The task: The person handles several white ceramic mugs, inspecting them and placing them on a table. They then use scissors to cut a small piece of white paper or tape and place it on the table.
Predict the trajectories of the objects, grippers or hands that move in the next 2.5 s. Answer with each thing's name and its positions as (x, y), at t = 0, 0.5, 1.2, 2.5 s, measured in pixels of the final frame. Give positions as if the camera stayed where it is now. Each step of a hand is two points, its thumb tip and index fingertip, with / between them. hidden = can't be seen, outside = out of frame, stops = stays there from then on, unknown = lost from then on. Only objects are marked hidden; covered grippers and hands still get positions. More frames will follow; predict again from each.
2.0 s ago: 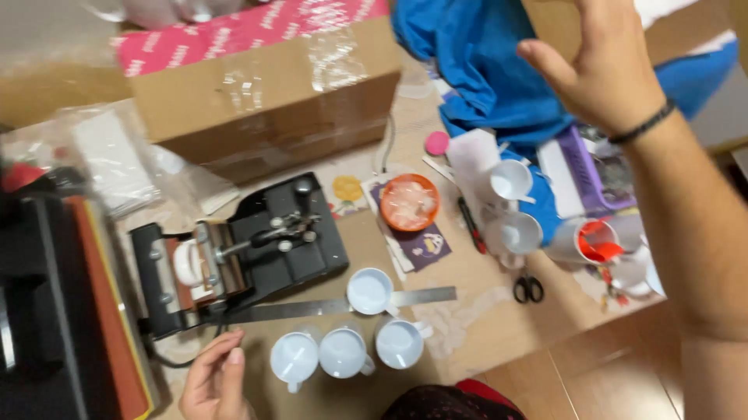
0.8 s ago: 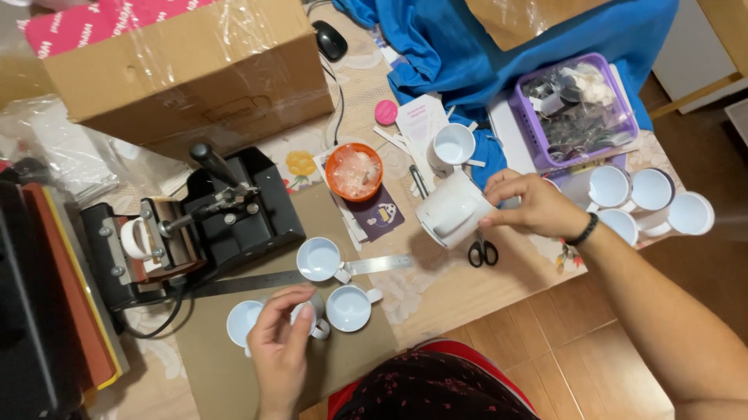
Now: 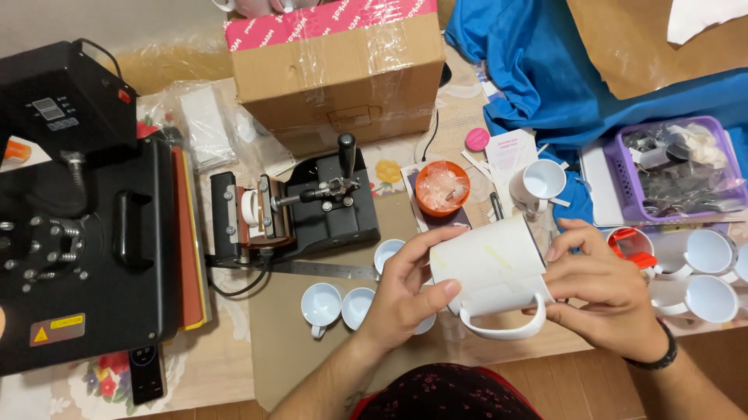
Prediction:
large white paper-wrapped mug: (489, 268) (486, 272) (462, 242) (217, 29)
left hand: (455, 285)/(460, 233) (446, 273)/(456, 235) (389, 289)/(384, 200) (267, 276)/(274, 253)
right hand: (536, 306)/(536, 303) (532, 305)/(529, 305) (510, 275)/(513, 271) (351, 152)/(346, 130)

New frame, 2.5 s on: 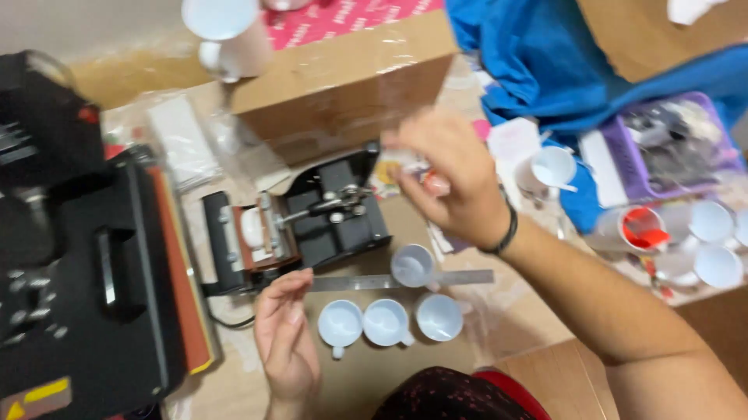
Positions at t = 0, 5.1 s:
left hand: (298, 312)/(300, 283) (311, 349)/(283, 348)
right hand: (391, 166)/(385, 142) outside

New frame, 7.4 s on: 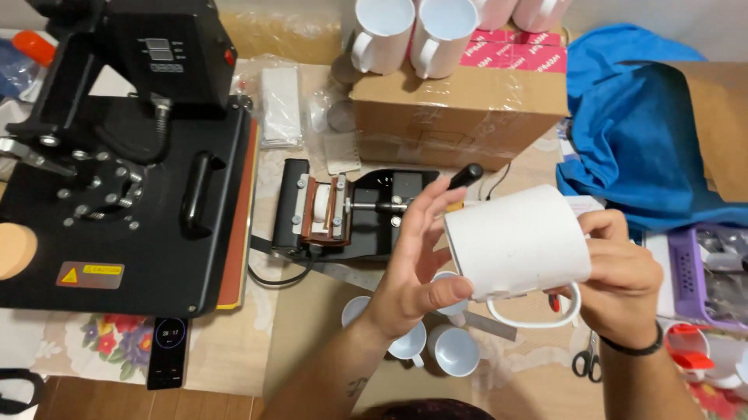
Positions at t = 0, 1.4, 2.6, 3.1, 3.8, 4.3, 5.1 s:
large white paper-wrapped mug: (517, 243) (630, 281) (578, 263) (552, 223) (498, 47) hidden hidden
left hand: (464, 285)/(442, 183) (593, 350)/(553, 254) (510, 259)/(524, 242) (474, 238)/(506, 224) (373, 263)/(390, 262) (428, 297)/(432, 295) (391, 326)/(392, 327)
right hand: (555, 284)/(551, 279) (605, 344)/outside (611, 300)/(615, 302) (602, 249)/(599, 236) (514, 51)/(514, 48) unknown

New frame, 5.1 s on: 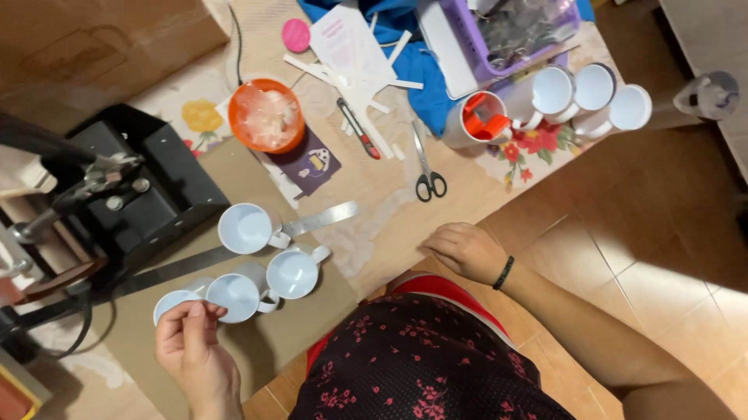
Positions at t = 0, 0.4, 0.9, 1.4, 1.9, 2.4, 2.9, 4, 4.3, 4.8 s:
small white mug: (248, 229) (248, 229) (244, 232) (270, 195) (351, 162) (351, 150) stops
small white mug: (293, 273) (293, 273) (293, 273) (293, 273) (293, 273) (293, 273) (303, 232) (399, 174) stops
left hand: (194, 309)/(195, 309) (182, 315)/(182, 318) (140, 387)/(141, 386) (98, 376)/(104, 376) (178, 331)/(179, 331) (189, 329)/(150, 328) (227, 344)/(161, 344) (275, 290)/(270, 280) (298, 247)/(300, 238) (287, 204)/(294, 180)
right hand: (429, 251)/(421, 244) (401, 233)/(386, 227) (259, 262)/(235, 200) (273, 192)/(277, 165) (348, 186)/(363, 127) (316, 256)/(310, 247) (319, 254)/(300, 203) (297, 167)/(290, 157) (312, 217)/(311, 209) (317, 196)/(319, 183)

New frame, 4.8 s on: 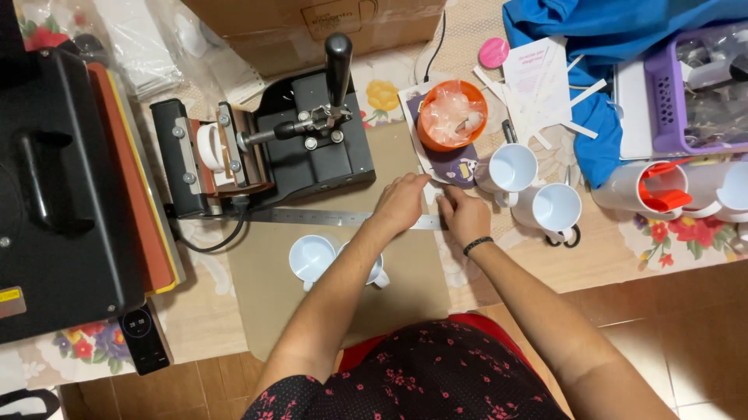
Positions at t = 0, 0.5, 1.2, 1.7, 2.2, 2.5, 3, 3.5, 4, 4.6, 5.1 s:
small white paper strip: (431, 194) (427, 194) (476, 260) (526, 281) (525, 306) (528, 309) (532, 305) (522, 305) (529, 307) (509, 294) (503, 293)
left hand: (416, 195)/(429, 176) (419, 200)/(425, 182) (462, 251)/(468, 253) (516, 284)/(521, 285) (519, 318)/(524, 313) (520, 325)/(522, 316) (518, 317)/(522, 315) (520, 319)/(524, 317) (525, 323)/(531, 313) (507, 309)/(512, 300) (499, 307)/(508, 302)
right hand: (438, 199)/(444, 188) (429, 203)/(435, 204) (533, 261)/(497, 262) (516, 299)/(524, 268) (534, 308)/(532, 299) (531, 308)/(543, 304) (526, 310)/(529, 296) (525, 303)/(524, 295) (536, 304)/(532, 296) (512, 295)/(507, 286) (505, 295)/(503, 287)

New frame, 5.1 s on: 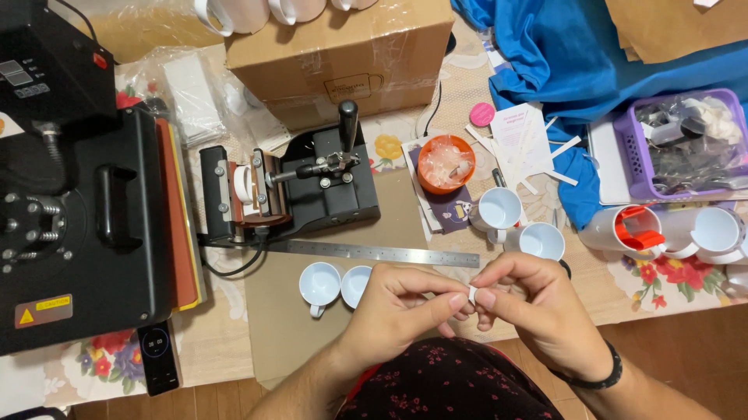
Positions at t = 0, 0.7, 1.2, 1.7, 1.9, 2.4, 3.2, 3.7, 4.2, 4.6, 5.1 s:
small white paper strip: (472, 294) (463, 289) (463, 286) (459, 287) (457, 282) (464, 286) (541, 261) (491, 255) (460, 256) (455, 254) (504, 271)
black-handled scissors: (563, 265) (563, 265) (563, 265) (563, 265) (563, 265) (563, 265) (563, 265) (563, 265) (558, 265) (555, 264) (552, 252)
left hand: (465, 300)/(474, 299) (456, 293)/(465, 291) (456, 290)/(466, 290) (457, 289)/(461, 293) (457, 288)/(459, 291) (456, 282)/(456, 290) (439, 187)/(434, 193) (472, 244)/(478, 245) (446, 254)/(446, 251) (437, 259)/(440, 256) (487, 274)/(487, 273)
right hand: (476, 298)/(475, 293) (470, 291)/(467, 287) (470, 288)/(469, 285) (465, 286)/(461, 285) (470, 288)/(456, 277) (497, 287)/(469, 282) (543, 264)/(544, 264) (513, 263)/(506, 260) (530, 261)/(532, 229) (544, 282)/(555, 265) (541, 272)/(553, 253)

